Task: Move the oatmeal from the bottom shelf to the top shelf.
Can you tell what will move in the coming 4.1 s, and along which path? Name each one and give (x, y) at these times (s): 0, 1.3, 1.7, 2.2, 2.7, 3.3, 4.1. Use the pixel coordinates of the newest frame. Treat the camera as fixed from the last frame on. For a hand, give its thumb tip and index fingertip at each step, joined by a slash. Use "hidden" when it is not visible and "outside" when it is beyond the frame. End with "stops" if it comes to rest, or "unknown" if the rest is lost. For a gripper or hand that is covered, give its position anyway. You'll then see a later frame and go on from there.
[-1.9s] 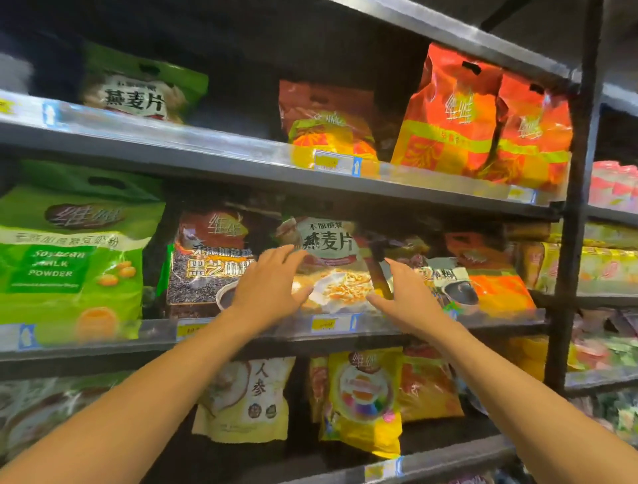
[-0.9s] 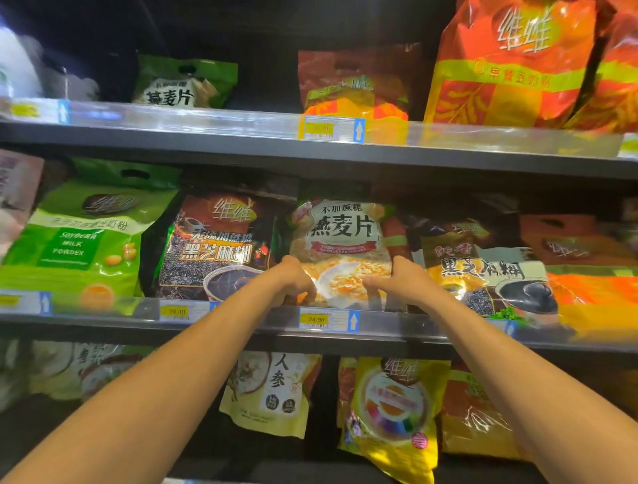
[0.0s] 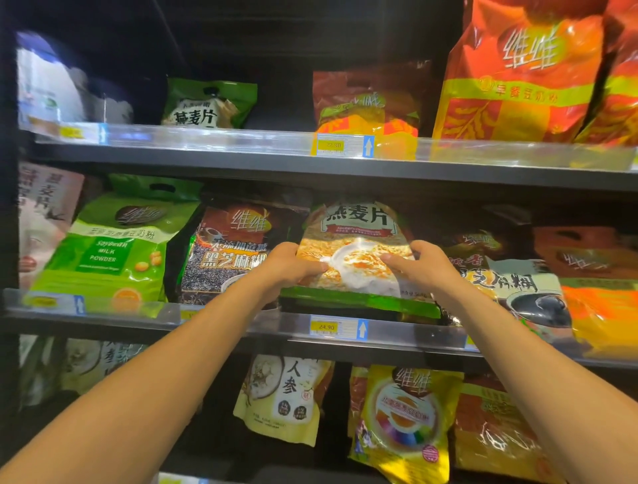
green-edged oatmeal bag: (356, 252) (290, 300) (165, 270) outside outside (85, 53) (136, 90)
left hand: (328, 266)/(321, 269) (234, 311)/(238, 285) (114, 310)/(111, 256) outside outside (65, 69)/(64, 58) (129, 127)/(115, 104)
right hand: (382, 252)/(397, 250) (338, 303)/(363, 305) (230, 297)/(272, 265) (38, 219)/(91, 172) (35, 124)/(77, 83) (124, 65)/(143, 56) (172, 126)/(193, 100)

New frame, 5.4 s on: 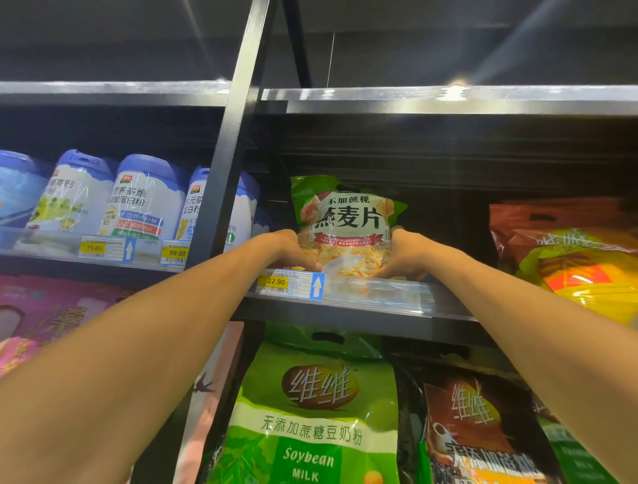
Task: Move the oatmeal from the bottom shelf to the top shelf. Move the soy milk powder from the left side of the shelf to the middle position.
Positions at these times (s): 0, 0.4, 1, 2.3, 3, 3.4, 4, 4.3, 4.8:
green soy milk powder bag: (314, 424) (314, 424) (314, 424) (314, 424) (309, 452) (309, 452) (309, 433) (313, 443) outside
left hand: (322, 267)/(302, 255) (313, 256)/(292, 244) (313, 247)/(302, 201) outside/(261, 401) (270, 411)/(254, 414) (263, 415)/(252, 414) (267, 380)/(244, 376) (267, 389)/(258, 398) (236, 419)/(243, 430)
right hand: (370, 282)/(387, 247) (367, 258)/(394, 240) (375, 238)/(393, 205) outside outside/(405, 473) outside/(374, 478) outside/(378, 407) outside/(390, 409) outside

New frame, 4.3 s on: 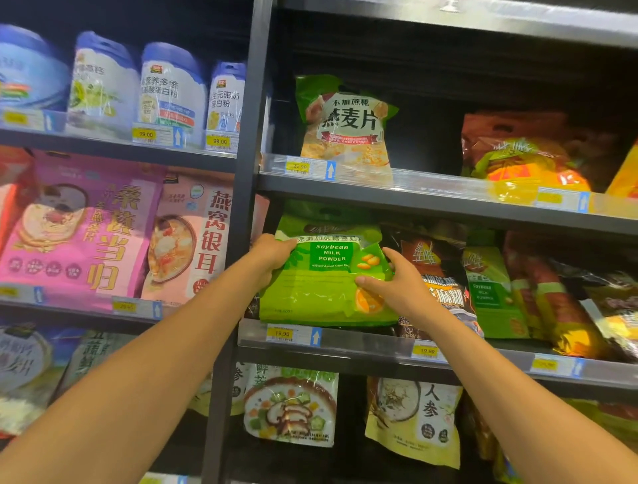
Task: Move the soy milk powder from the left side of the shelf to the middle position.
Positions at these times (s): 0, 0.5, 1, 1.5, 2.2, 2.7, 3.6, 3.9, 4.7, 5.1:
green soy milk powder bag: (327, 267) (329, 278) (322, 293) (342, 355) outside outside (632, 374) (598, 334) (522, 292) (512, 294)
left hand: (295, 240)/(286, 249) (284, 249)/(288, 255) (273, 262)/(281, 264) (269, 345)/(287, 337) outside outside (632, 442)/(590, 399) (614, 357)/(559, 339) (518, 310)/(500, 302) (511, 321)/(468, 294)
right hand: (354, 278)/(376, 248) (364, 305)/(379, 276) (355, 338)/(366, 308) (380, 431)/(380, 393) outside outside outside outside (565, 295)/(566, 296) (570, 340)/(561, 319)

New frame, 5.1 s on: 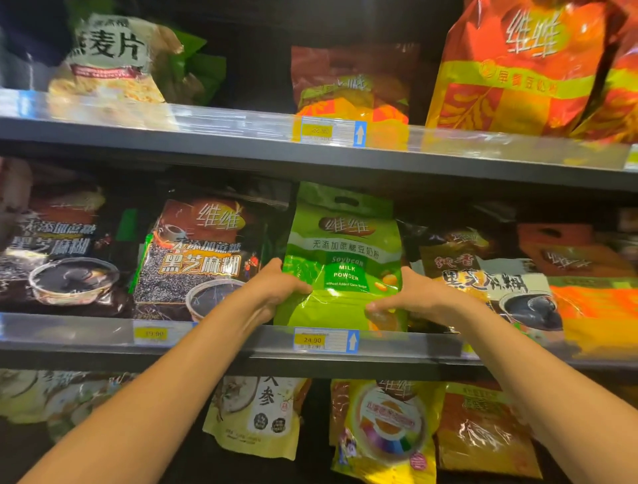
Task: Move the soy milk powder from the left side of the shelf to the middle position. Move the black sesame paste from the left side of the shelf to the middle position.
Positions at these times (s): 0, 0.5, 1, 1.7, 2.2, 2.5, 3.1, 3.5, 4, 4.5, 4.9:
red and black sesame paste bag: (199, 257) (199, 257) (199, 257) (199, 257) (199, 257) (199, 257) (195, 257) (192, 253) (175, 247) (139, 305) (57, 304)
left hand: (312, 290)/(287, 262) (305, 286)/(283, 271) (300, 284)/(293, 277) (325, 282)/(316, 244) (270, 299)/(258, 256) (212, 295)/(186, 247) (160, 272)/(155, 273) (163, 274)/(168, 271) (132, 250)/(149, 247) (80, 339)/(102, 310) outside/(11, 327)
right hand: (365, 309)/(383, 285) (352, 305)/(381, 284) (350, 303)/(379, 285) (361, 297)/(382, 268) (340, 304)/(351, 271) (298, 306)/(315, 268) (199, 291)/(267, 264) (203, 281)/(246, 267) (199, 257)/(260, 243) (142, 324)/(198, 323) (67, 346)/(129, 321)

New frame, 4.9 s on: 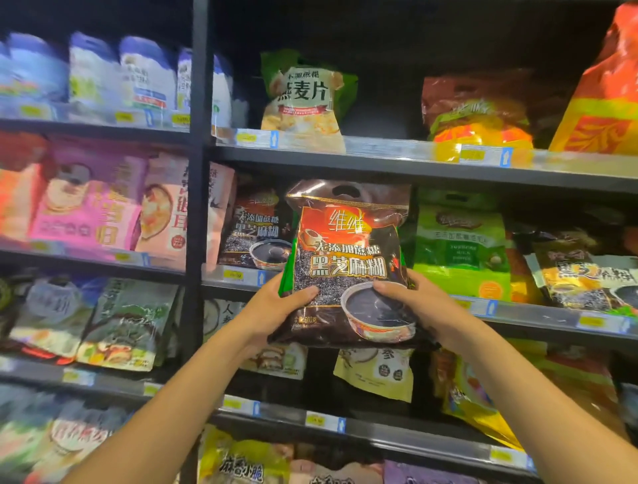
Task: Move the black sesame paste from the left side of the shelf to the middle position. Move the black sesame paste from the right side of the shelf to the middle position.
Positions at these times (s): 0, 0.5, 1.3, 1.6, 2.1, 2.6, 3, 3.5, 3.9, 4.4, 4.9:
red and black sesame paste bag: (347, 264) (283, 237) (272, 228) (269, 233) (266, 234) (264, 233) stops
left hand: (317, 289)/(315, 277) (258, 242)/(257, 238) (249, 242)/(246, 231) (245, 243)/(243, 231) (250, 238)/(226, 205) (254, 252)/(219, 213) (255, 249)/(233, 210) (328, 317)/(321, 274) (441, 403)/(431, 348) (567, 435)/(547, 370) (596, 312)/(565, 264)
right hand: (370, 285)/(375, 278) (303, 244)/(307, 249) (273, 242)/(302, 236) (269, 259)/(280, 243) (265, 260)/(277, 244) (255, 256)/(283, 246) (277, 247)/(305, 236) (361, 326)/(382, 296) (495, 428)/(518, 395) outside outside

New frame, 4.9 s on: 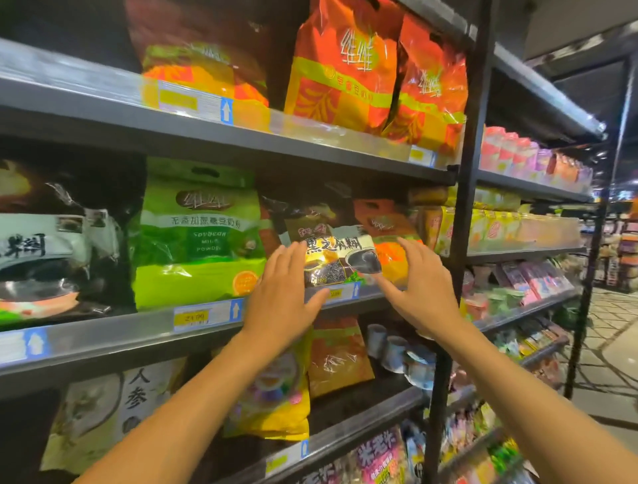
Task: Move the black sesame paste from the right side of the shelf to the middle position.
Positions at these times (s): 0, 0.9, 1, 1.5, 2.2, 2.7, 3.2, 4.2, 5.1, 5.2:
gold-labelled brown sesame paste bag: (332, 247) (334, 245) (333, 241) (348, 239) (368, 321) (327, 425) outside outside outside outside
left hand: (329, 289)/(302, 241) (325, 270)/(306, 283) (324, 264)/(303, 273) (341, 248)/(319, 255) (362, 393)/(343, 364) outside outside unknown
right hand: (377, 275)/(400, 242) (362, 249)/(365, 255) (362, 245)/(364, 250) (380, 231)/(376, 245) (407, 335)/(387, 333) (368, 449)/(363, 426) outside outside outside outside

